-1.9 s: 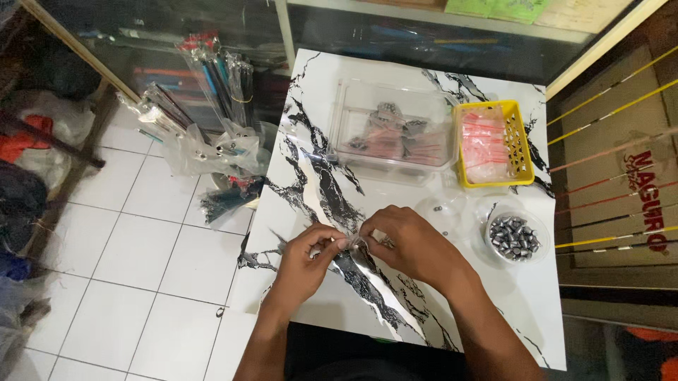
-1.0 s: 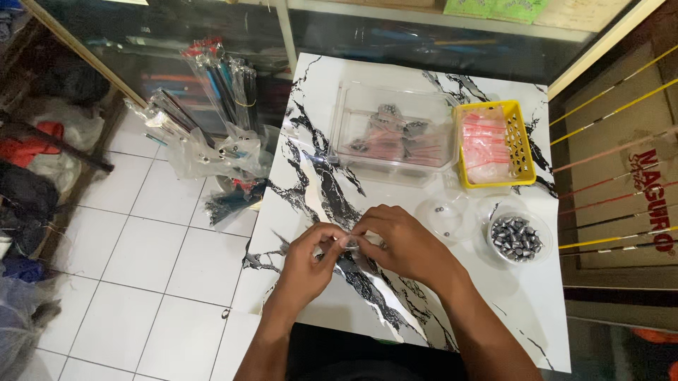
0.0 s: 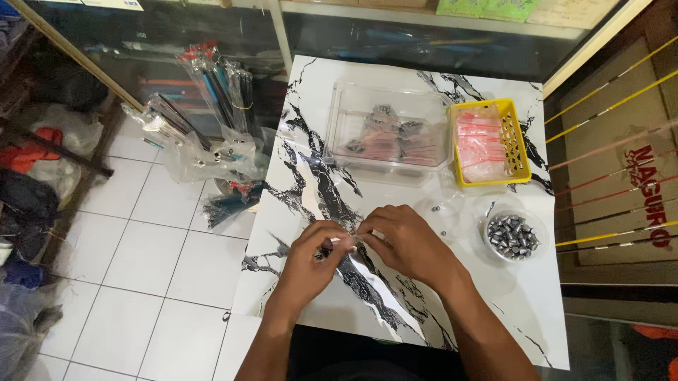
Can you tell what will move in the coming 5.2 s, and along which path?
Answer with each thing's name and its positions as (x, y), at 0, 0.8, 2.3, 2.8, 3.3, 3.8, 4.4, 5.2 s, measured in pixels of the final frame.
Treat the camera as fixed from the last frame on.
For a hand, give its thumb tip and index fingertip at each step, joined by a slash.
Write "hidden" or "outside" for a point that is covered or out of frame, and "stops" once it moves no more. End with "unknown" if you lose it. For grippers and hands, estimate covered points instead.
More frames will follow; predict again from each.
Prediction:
small clear zip bag of metal sinkers: (350, 242) (382, 198) (418, 136) stops
left hand: (349, 244)/(349, 238) (370, 191)/(379, 188) (421, 159)/(418, 143) (410, 144)/(411, 148) (416, 150)/(413, 156) (429, 145)/(422, 146) (470, 146)/(463, 120) (474, 157)/(478, 138)
right hand: (362, 238)/(358, 238) (400, 191)/(395, 186) (432, 133)/(433, 139) (433, 152)/(429, 134) (434, 152)/(432, 149) (500, 126)/(492, 123) (484, 150)/(485, 132) (505, 157)/(503, 151)

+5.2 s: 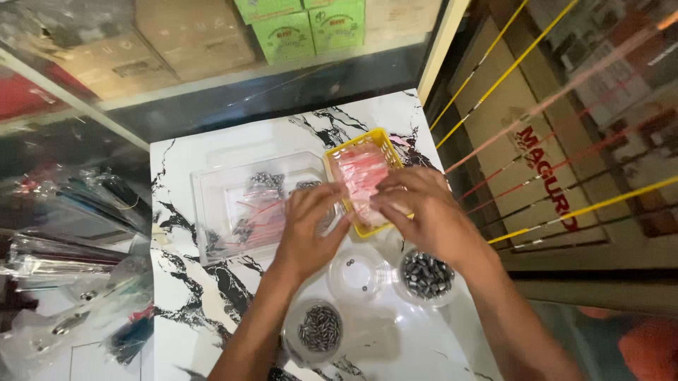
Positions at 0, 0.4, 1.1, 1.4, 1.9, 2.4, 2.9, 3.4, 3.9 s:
small clear zip bag: (359, 203) (338, 287) (291, 325) (289, 328) (279, 339) (239, 348) (248, 339) (251, 336) (253, 336)
left hand: (351, 218)/(348, 197) (321, 300)/(334, 292) (287, 336)/(284, 314) (293, 334)/(274, 313) (277, 341)/(278, 330) (245, 369)/(241, 352) (253, 355)/(251, 352) (254, 354)/(253, 351) (258, 353)/(255, 351)
right hand: (379, 212)/(375, 205) (354, 298)/(345, 288) (310, 331)/(303, 328) (304, 331)/(299, 335) (289, 342)/(283, 342) (262, 368)/(260, 364) (312, 331)/(305, 316) (314, 330)/(305, 326) (300, 345)/(286, 335)

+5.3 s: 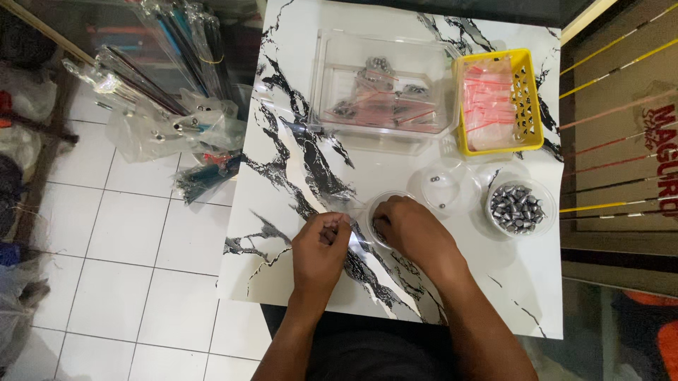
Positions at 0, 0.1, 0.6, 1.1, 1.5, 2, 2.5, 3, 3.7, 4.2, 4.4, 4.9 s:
right hand: (382, 224)/(373, 216) (381, 222)/(372, 213) (385, 222)/(374, 210) (367, 224)/(357, 215) (377, 227)/(371, 217) (378, 225)/(373, 220) (385, 219)/(374, 207) (359, 220)/(349, 213) (379, 226)/(371, 219) (385, 225)/(373, 217) (385, 225)/(371, 218) (365, 221)/(351, 214)

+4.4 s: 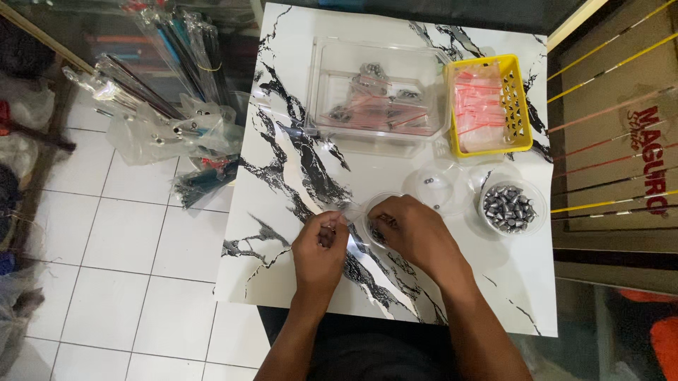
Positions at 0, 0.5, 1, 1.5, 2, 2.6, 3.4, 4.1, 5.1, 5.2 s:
right hand: (381, 224)/(367, 217) (361, 220)/(348, 213) (384, 218)/(370, 206) (378, 225)/(367, 221) (383, 224)/(375, 218) (379, 224)/(374, 220) (368, 220)/(357, 214) (377, 217)/(368, 206) (375, 224)/(370, 219) (373, 224)/(372, 221)

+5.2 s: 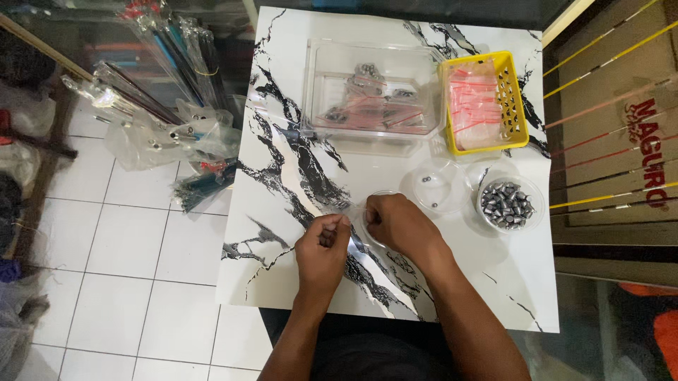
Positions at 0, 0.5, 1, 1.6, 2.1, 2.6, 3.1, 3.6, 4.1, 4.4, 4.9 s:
right hand: (371, 224)/(370, 221) (372, 226)/(379, 223) (358, 219)/(354, 214) (371, 230)/(370, 220) (378, 223)/(369, 219) (380, 222)/(369, 215) (376, 226)/(372, 221) (376, 228)/(376, 223) (356, 217)/(346, 210) (366, 209)/(358, 199) (374, 229)/(368, 223)

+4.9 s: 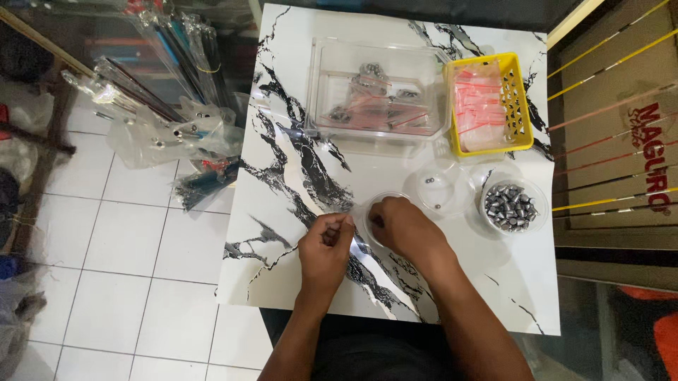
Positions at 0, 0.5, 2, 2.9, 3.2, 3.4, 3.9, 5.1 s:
right hand: (377, 229)/(370, 223) (376, 228)/(372, 224) (381, 224)/(373, 215) (387, 222)/(379, 210) (373, 229)/(370, 223) (373, 227)/(377, 221) (373, 226)/(376, 224) (375, 229)/(377, 227)

